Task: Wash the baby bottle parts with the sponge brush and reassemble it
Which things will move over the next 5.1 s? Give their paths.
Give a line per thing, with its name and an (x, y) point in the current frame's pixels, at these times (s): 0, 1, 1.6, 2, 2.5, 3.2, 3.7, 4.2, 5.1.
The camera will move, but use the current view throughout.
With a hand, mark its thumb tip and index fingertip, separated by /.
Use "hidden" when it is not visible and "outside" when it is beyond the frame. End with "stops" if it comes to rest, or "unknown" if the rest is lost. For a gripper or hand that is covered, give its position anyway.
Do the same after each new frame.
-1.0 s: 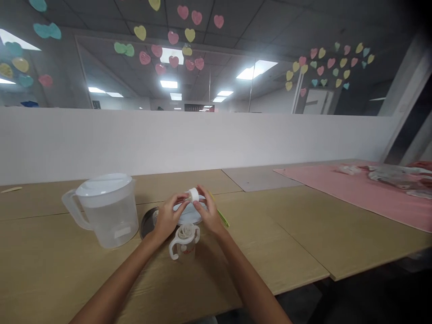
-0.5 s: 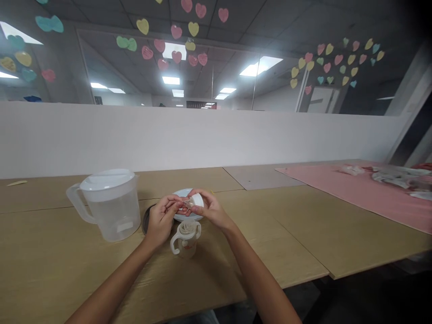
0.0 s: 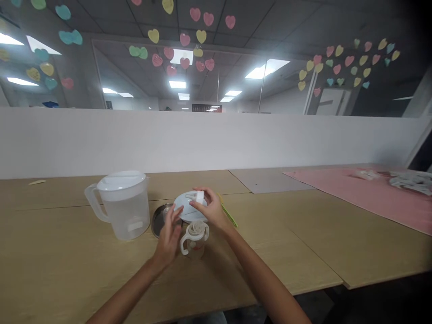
baby bottle with white handles: (196, 240) (191, 234) stops
white bottle collar with nipple: (199, 197) (195, 221) stops
left hand: (181, 223)/(176, 204) (196, 235)/(191, 215) (195, 234)/(192, 218) (192, 234)/(189, 219) (194, 235)/(190, 215) (193, 236)/(189, 212) (194, 236)/(188, 210) (195, 235)/(189, 211) (172, 218)/(171, 210)
right hand: (191, 203)/(197, 192) (195, 222)/(197, 215) (195, 232)/(192, 228) (189, 243)/(184, 237) (196, 223)/(199, 208) (192, 226)/(192, 209) stops

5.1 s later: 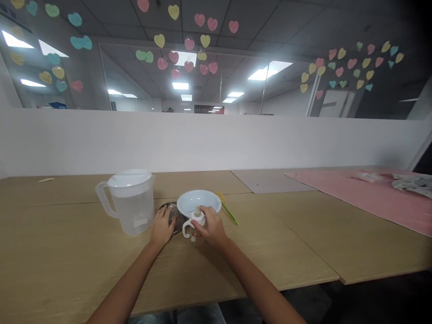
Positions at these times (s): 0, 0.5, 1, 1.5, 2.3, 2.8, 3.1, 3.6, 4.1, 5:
clear dome bottle cap: (172, 214) (168, 208) (201, 213) (198, 211) stops
left hand: (175, 214)/(174, 207) (169, 213)/(162, 204) (194, 234)/(185, 209) (195, 230)/(189, 207) (195, 230)/(191, 209) (194, 230)/(191, 209) (194, 230)/(192, 211) (194, 229)/(192, 211) (194, 230)/(193, 213) (198, 231)/(194, 213)
right hand: (193, 221)/(196, 209) (193, 221)/(197, 206) (197, 222)/(201, 205) (196, 219)/(201, 203) (196, 219)/(203, 203) (196, 219)/(203, 203) (196, 220)/(203, 203) (197, 220)/(202, 204) stops

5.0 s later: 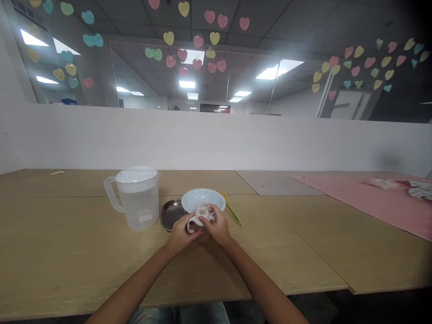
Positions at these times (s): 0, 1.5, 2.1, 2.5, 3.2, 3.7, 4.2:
clear dome bottle cap: (203, 210) (220, 199) (214, 207) hidden hidden hidden hidden
right hand: (201, 216)/(205, 205) (219, 204)/(224, 193) (220, 207)/(216, 200) (219, 208)/(212, 206) (199, 219)/(208, 211) (200, 217)/(205, 211) (206, 214)/(204, 204)

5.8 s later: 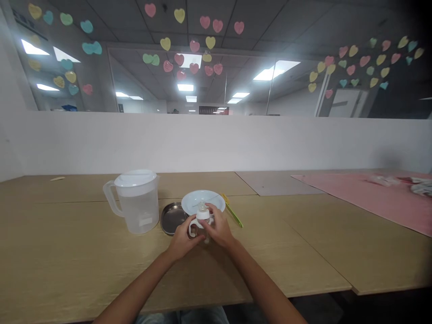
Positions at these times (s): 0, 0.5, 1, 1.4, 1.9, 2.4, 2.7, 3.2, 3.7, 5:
white bottle collar with nipple: (203, 212) (213, 201) (207, 209) (205, 210) (225, 195) (227, 183) (227, 189) (211, 202) (221, 198) (218, 199)
right hand: (203, 220)/(205, 204) (212, 206)/(214, 197) (206, 219)/(207, 203) (204, 220)/(207, 204) (223, 203)/(229, 191) (224, 190)/(231, 181) (223, 193)/(231, 186) (213, 206)/(210, 197) (218, 201)/(222, 194) (214, 203)/(219, 194)

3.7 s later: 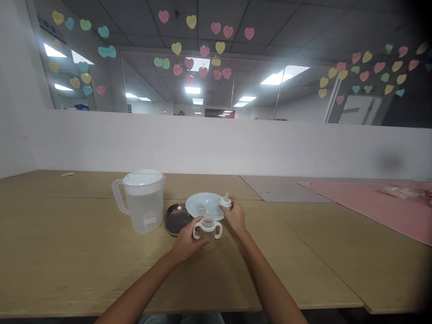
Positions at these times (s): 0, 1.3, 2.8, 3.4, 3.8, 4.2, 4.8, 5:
white bottle collar with nipple: (225, 202) (222, 203) (211, 211) (210, 211) (210, 210) (219, 206) (222, 208) (219, 211)
left hand: (208, 239)/(204, 217) (208, 240)/(204, 218) (204, 214)/(206, 210) (202, 213)/(203, 211) (200, 214)/(202, 211) (195, 212)/(195, 209) (193, 210)/(193, 206) (192, 210)/(194, 207)
right hand: (222, 205)/(227, 197) (219, 206)/(224, 197) (212, 217)/(206, 210) (211, 216)/(205, 213) (212, 217)/(206, 211) (221, 210)/(223, 198) (218, 206)/(221, 201) (216, 209)/(218, 206)

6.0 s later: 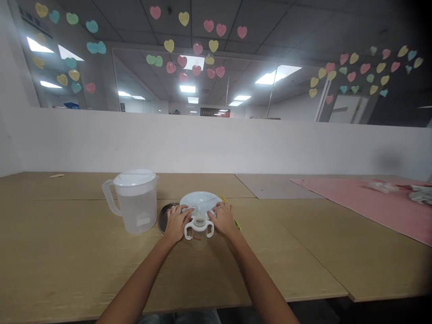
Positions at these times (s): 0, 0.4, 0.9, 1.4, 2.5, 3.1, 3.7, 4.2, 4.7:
translucent plastic pitcher: (137, 202) (137, 202) (137, 202) hidden (157, 202) (158, 203) (161, 208) (148, 200) hidden
left hand: (190, 213)/(194, 209) (171, 206)/(172, 198) (114, 212)/(104, 210) unknown

